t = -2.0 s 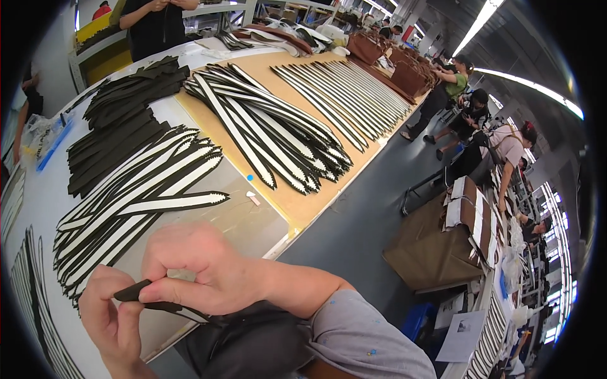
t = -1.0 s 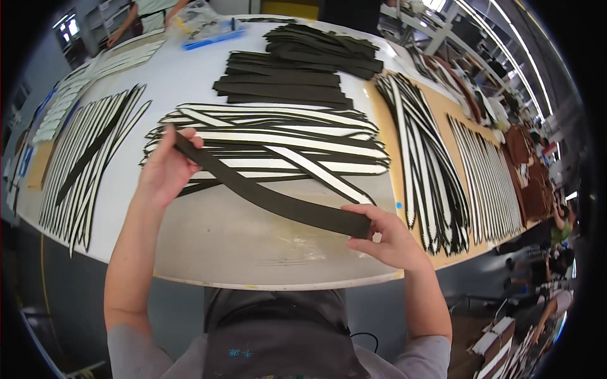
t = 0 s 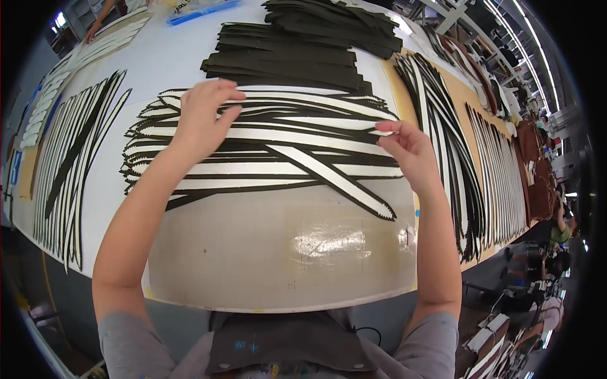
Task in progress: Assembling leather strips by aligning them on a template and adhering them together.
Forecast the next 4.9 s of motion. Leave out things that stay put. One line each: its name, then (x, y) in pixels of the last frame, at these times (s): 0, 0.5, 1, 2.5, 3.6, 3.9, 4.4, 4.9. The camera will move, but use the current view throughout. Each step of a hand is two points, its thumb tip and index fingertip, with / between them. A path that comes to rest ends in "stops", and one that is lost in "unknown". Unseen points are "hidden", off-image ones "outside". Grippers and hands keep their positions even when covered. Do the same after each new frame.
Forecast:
dark leather strip with white backing: (285, 151) (279, 159) (273, 243) (287, 233) (283, 237) (285, 236) (280, 236) (277, 234)
left hand: (235, 108)/(238, 97) (284, 185)/(299, 162) (159, 251)/(168, 227) (322, 273)/(333, 245) (328, 250)/(342, 241) (334, 252)/(353, 240) (334, 258)/(354, 241) (338, 256)/(356, 241)
right hand: (382, 141)/(379, 130) (342, 216)/(356, 209) (372, 260)/(380, 250) (367, 266)/(380, 242) (370, 262)/(381, 241) (371, 262)/(382, 242) (377, 250)/(389, 229) (376, 257)/(377, 229)

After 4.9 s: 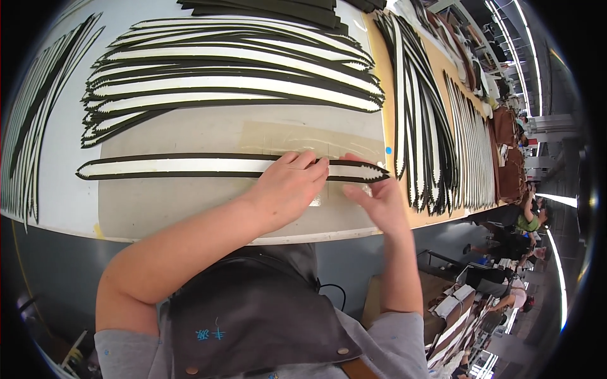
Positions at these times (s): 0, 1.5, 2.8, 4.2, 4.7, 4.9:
dark leather strip with white backing: (237, 166) (214, 166) (209, 166) (199, 163) stops
left hand: (302, 188)/(322, 173) (272, 181)/(287, 169) (273, 189)/(286, 171) (271, 172)/(270, 157) (271, 172)/(272, 161) (270, 170)/(271, 156)
right hand: (345, 189)/(345, 159) (300, 205)/(317, 166) (293, 209)/(300, 167) (315, 205)/(320, 168) (315, 205)/(321, 168) (318, 199)/(322, 168)

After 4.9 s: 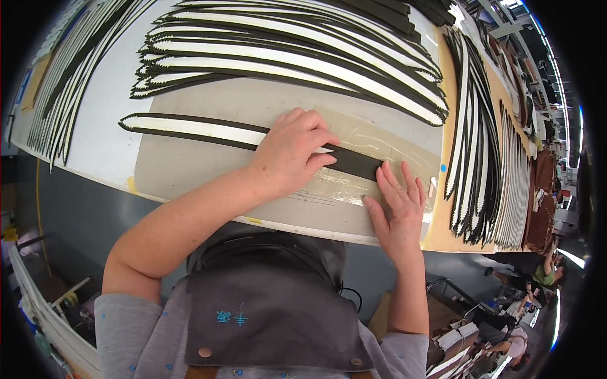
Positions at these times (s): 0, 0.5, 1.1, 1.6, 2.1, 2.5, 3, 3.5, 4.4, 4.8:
dark leather strip with white backing: (256, 138) (262, 145) (266, 142) (270, 142) (263, 139) (268, 141) (265, 139) (255, 135) (252, 133) (248, 131)
small white chalk piece: (433, 180) (433, 180) (433, 180) (433, 180) (433, 180) (433, 180) (431, 180) (435, 178) (346, 145) (346, 171)
left hand: (329, 161)/(334, 147) (331, 162)/(336, 148) (313, 168)/(336, 161) (314, 168)/(334, 161) (305, 167)/(319, 158) (303, 164)/(320, 158) (306, 164)/(325, 157) (307, 165)/(330, 158) (320, 168)/(334, 162) (317, 168)/(332, 159)
right hand: (368, 202)/(380, 171) (388, 180)/(391, 167) (380, 194)/(381, 179) (378, 197)/(378, 181) (379, 196)/(381, 182) (378, 195)/(379, 181) (436, 183)/(439, 181) (434, 176)/(438, 177) (349, 144)/(355, 148) (351, 164)/(355, 168)

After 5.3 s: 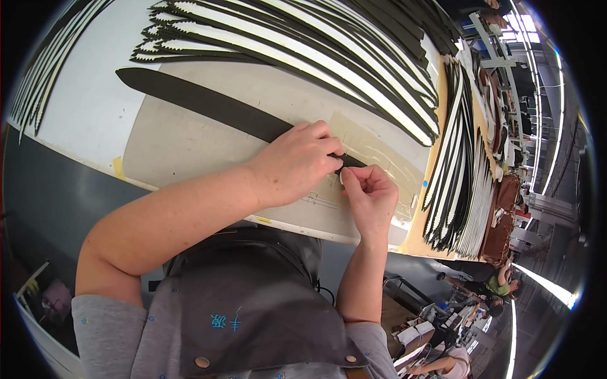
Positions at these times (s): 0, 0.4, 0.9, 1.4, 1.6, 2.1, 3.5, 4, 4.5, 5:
dark leather strip with white backing: (254, 122) (254, 121) (257, 115) (576, 198) (394, 102) (309, 156) (332, 161) (320, 155) stops
small white chalk piece: (341, 176) hidden hidden hidden hidden (420, 202) stops
left hand: (321, 169)/(335, 164) (319, 167)/(335, 161) (351, 169)/(355, 159) unknown
right hand: (345, 170)/(347, 175) (394, 184)/(394, 186) (421, 200)/(421, 197) (403, 185)/(454, 158) (402, 174)/(423, 156) (362, 205)/(381, 183) (407, 202)/(422, 189) (401, 191)/(403, 185) (401, 193)/(405, 188) (381, 195)/(384, 186)

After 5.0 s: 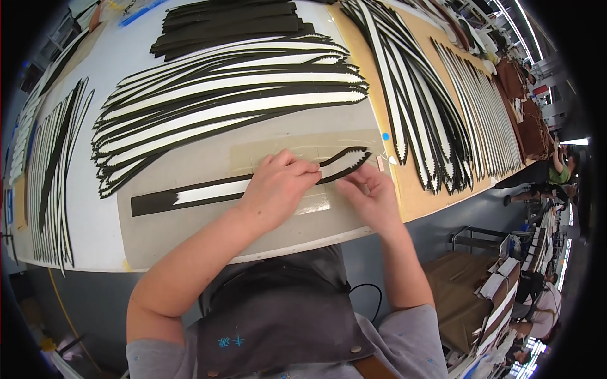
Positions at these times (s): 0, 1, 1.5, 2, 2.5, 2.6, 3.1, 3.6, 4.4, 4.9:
dark leather strip with white backing: (251, 186) (226, 191) (224, 192) (225, 191) (229, 190) (230, 190) (229, 191) (226, 190) stops
left hand: (306, 186)/(317, 176) (294, 195)/(298, 164) (276, 193)/(284, 176) (271, 194)/(285, 178) (269, 193)/(285, 177) (269, 194)/(288, 179) (255, 197)/(295, 183) (259, 197)/(297, 185) (257, 205)/(274, 186) (286, 189)/(286, 173)
right hand: (335, 182)/(336, 172) (327, 200)/(315, 170) (324, 197)/(319, 169) (328, 196)/(322, 168) (312, 165)/(329, 167) (312, 166)/(328, 169) (314, 165)/(326, 168) (316, 181)/(339, 179) (319, 180)/(338, 176) (320, 168)/(331, 163)

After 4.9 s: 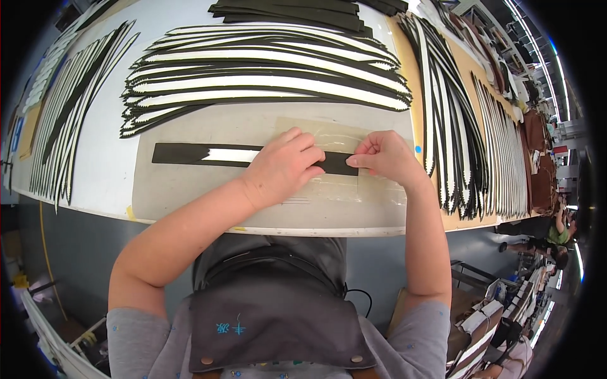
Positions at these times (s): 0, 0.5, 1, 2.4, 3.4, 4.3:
dark leather strip with white backing: (254, 156) (257, 157) (252, 157) (260, 157) (267, 157) (265, 158)
left hand: (318, 173)/(321, 158) (317, 171)/(326, 149) (316, 173)/(324, 156) (295, 171)/(302, 148) (284, 173)/(301, 160) (280, 172)/(297, 164)
right hand: (352, 163)/(363, 160) (344, 162)/(351, 160) (325, 187)/(334, 150) (350, 168)/(358, 141) (352, 188)/(358, 155) (345, 197)/(350, 174)

